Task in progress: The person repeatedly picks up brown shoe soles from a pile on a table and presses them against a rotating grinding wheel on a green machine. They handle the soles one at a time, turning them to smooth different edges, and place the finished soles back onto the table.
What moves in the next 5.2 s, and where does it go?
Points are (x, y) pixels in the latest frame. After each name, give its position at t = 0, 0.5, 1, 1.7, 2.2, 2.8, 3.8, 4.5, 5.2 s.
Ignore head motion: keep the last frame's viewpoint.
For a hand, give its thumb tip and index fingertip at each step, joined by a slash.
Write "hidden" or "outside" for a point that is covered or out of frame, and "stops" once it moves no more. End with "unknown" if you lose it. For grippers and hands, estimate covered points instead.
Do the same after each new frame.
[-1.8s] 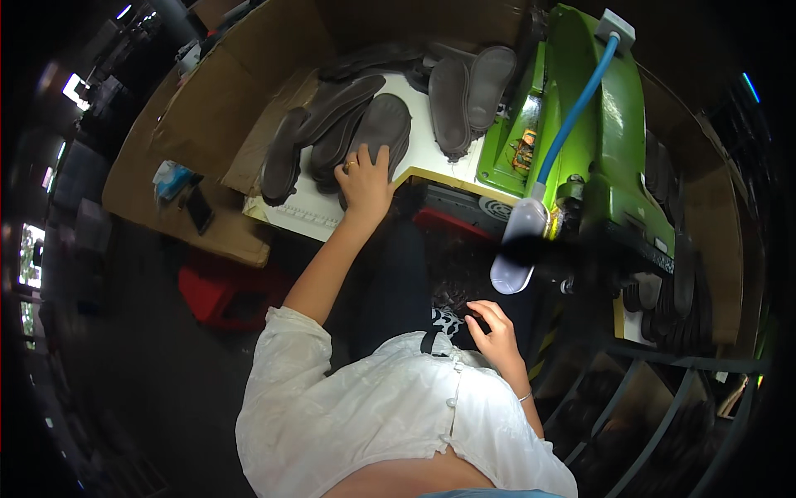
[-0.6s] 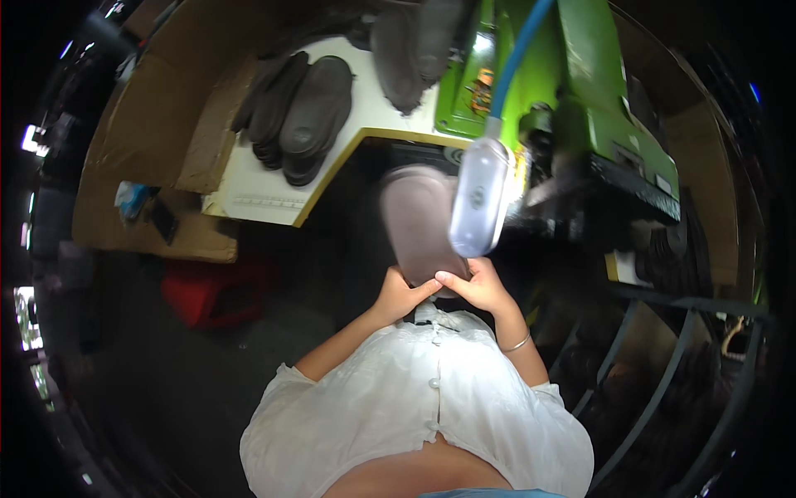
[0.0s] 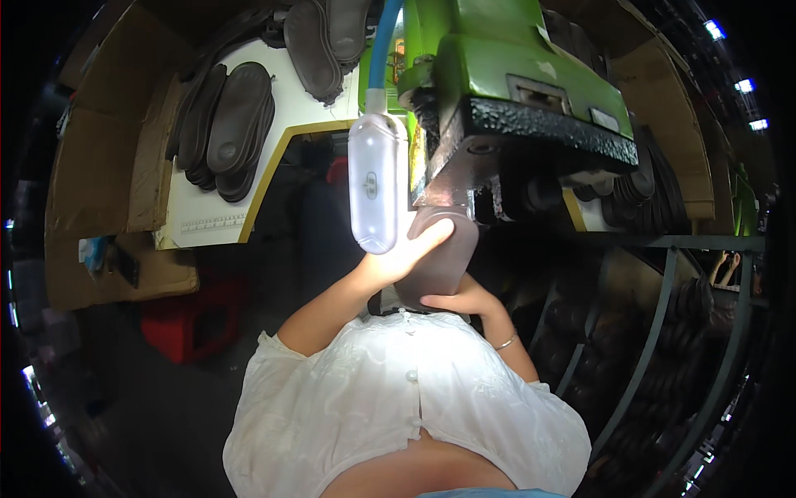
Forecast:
brown shoe sole: (438, 256) (455, 238) (395, 239) (446, 258) (439, 240) (417, 255) (226, 119) (229, 114) (173, 146)
brown shoe sole: (184, 115) (184, 115) (184, 115) (184, 115) (184, 115) (184, 115) hidden (171, 109) (156, 266)
stack of brown shoe soles: (241, 128) (241, 128) (241, 128) (241, 128) (241, 128) (241, 128) (241, 128) (233, 152) (180, 171)
stack of brown shoe soles: (201, 122) (201, 122) (201, 122) (201, 122) (201, 122) (201, 122) (198, 122) (141, 148) (141, 148)
left hand: (448, 228)/(451, 217) (400, 232)/(402, 212) (318, 245)/(325, 226) (437, 227)/(438, 223) (382, 246)/(384, 232) (391, 292)/(395, 283) (177, 141)/(172, 139) (166, 123)/(153, 128) (129, 273)/(118, 270)
right hand: (427, 301)/(423, 278) (548, 211)/(558, 186) (438, 220)/(439, 190) (445, 303)/(435, 270) (519, 223)/(514, 198) (419, 232)/(428, 199) (258, 146)/(274, 119) (243, 121)/(261, 95) (230, 135)/(225, 153)

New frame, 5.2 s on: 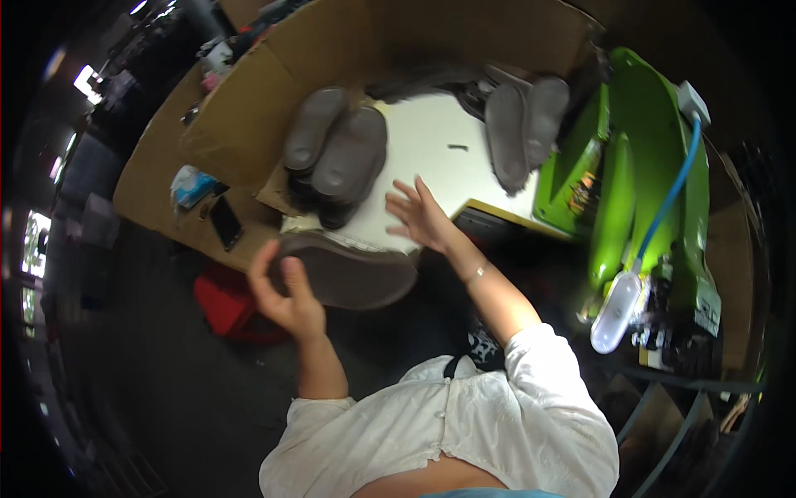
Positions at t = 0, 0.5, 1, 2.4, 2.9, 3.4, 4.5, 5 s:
brown shoe sole: (345, 273) (577, 357) (600, 360) (580, 358) (566, 341) (552, 353) (361, 139) (361, 139)
brown shoe sole: (506, 137) (506, 137) (506, 137) (506, 137) (506, 137) (506, 137) (502, 132) (508, 232)
left hand: (289, 256)/(270, 244) (588, 351)/(583, 340) (558, 336)/(557, 326) (557, 335)/(556, 324) (493, 322)/(498, 306) (500, 377)/(501, 371) (516, 176)/(487, 152) (512, 246)/(492, 206)
right hand: (420, 178)/(394, 186) (509, 381)/(510, 362) (611, 383)/(614, 364) (564, 394)/(560, 378) (601, 342)/(605, 325) (563, 333)/(572, 317) (538, 338)/(542, 322) (549, 347)/(552, 332)

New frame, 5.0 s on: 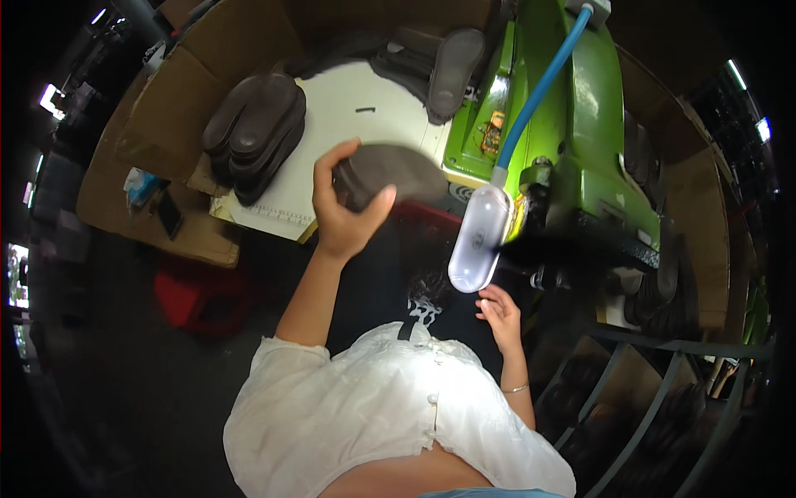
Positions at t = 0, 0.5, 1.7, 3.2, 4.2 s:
brown shoe sole: (388, 177) (494, 306) (458, 296) (442, 282) (469, 292)
left hand: (389, 190)/(359, 151) (503, 304)/(497, 291) (380, 301)/(393, 289) (369, 262)/(375, 249) (470, 296)/(467, 280)
right hand: (483, 304)/(487, 288) (426, 337)/(427, 315) (504, 289)/(508, 265) (506, 288)/(506, 258) (474, 296)/(478, 279)

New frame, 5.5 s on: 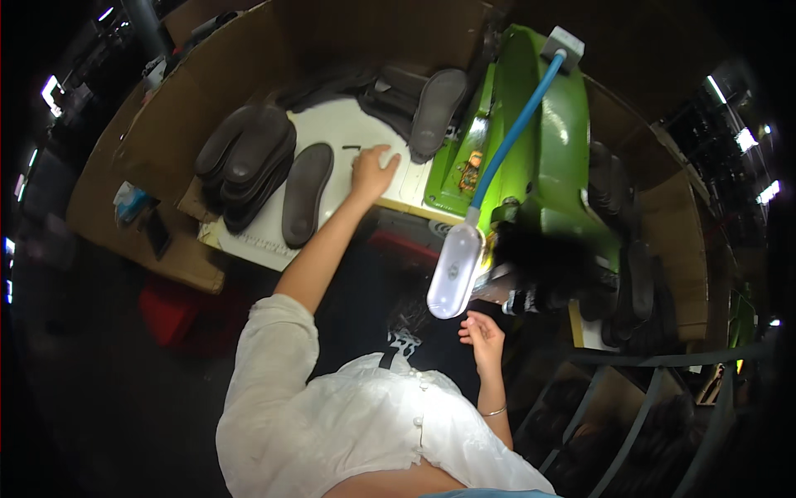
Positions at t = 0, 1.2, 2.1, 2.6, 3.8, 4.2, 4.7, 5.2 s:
brown shoe sole: (437, 113) (471, 337) (473, 335) (468, 317) (492, 333) (460, 314) (451, 324) (406, 296)
left hand: (398, 158)/(388, 149) (471, 316)/(470, 313) (455, 317)/(458, 315) (395, 297)/(401, 283) (453, 322)/(456, 304) (402, 304)/(400, 278) (389, 332)/(398, 323) (406, 286)/(416, 277)
right hand: (470, 320)/(467, 316) (423, 376)/(424, 360) (468, 387)/(468, 375) (517, 348)/(522, 316) (534, 361)/(532, 348) (545, 318)/(539, 292) (463, 316)/(460, 303) (406, 346)/(469, 294)

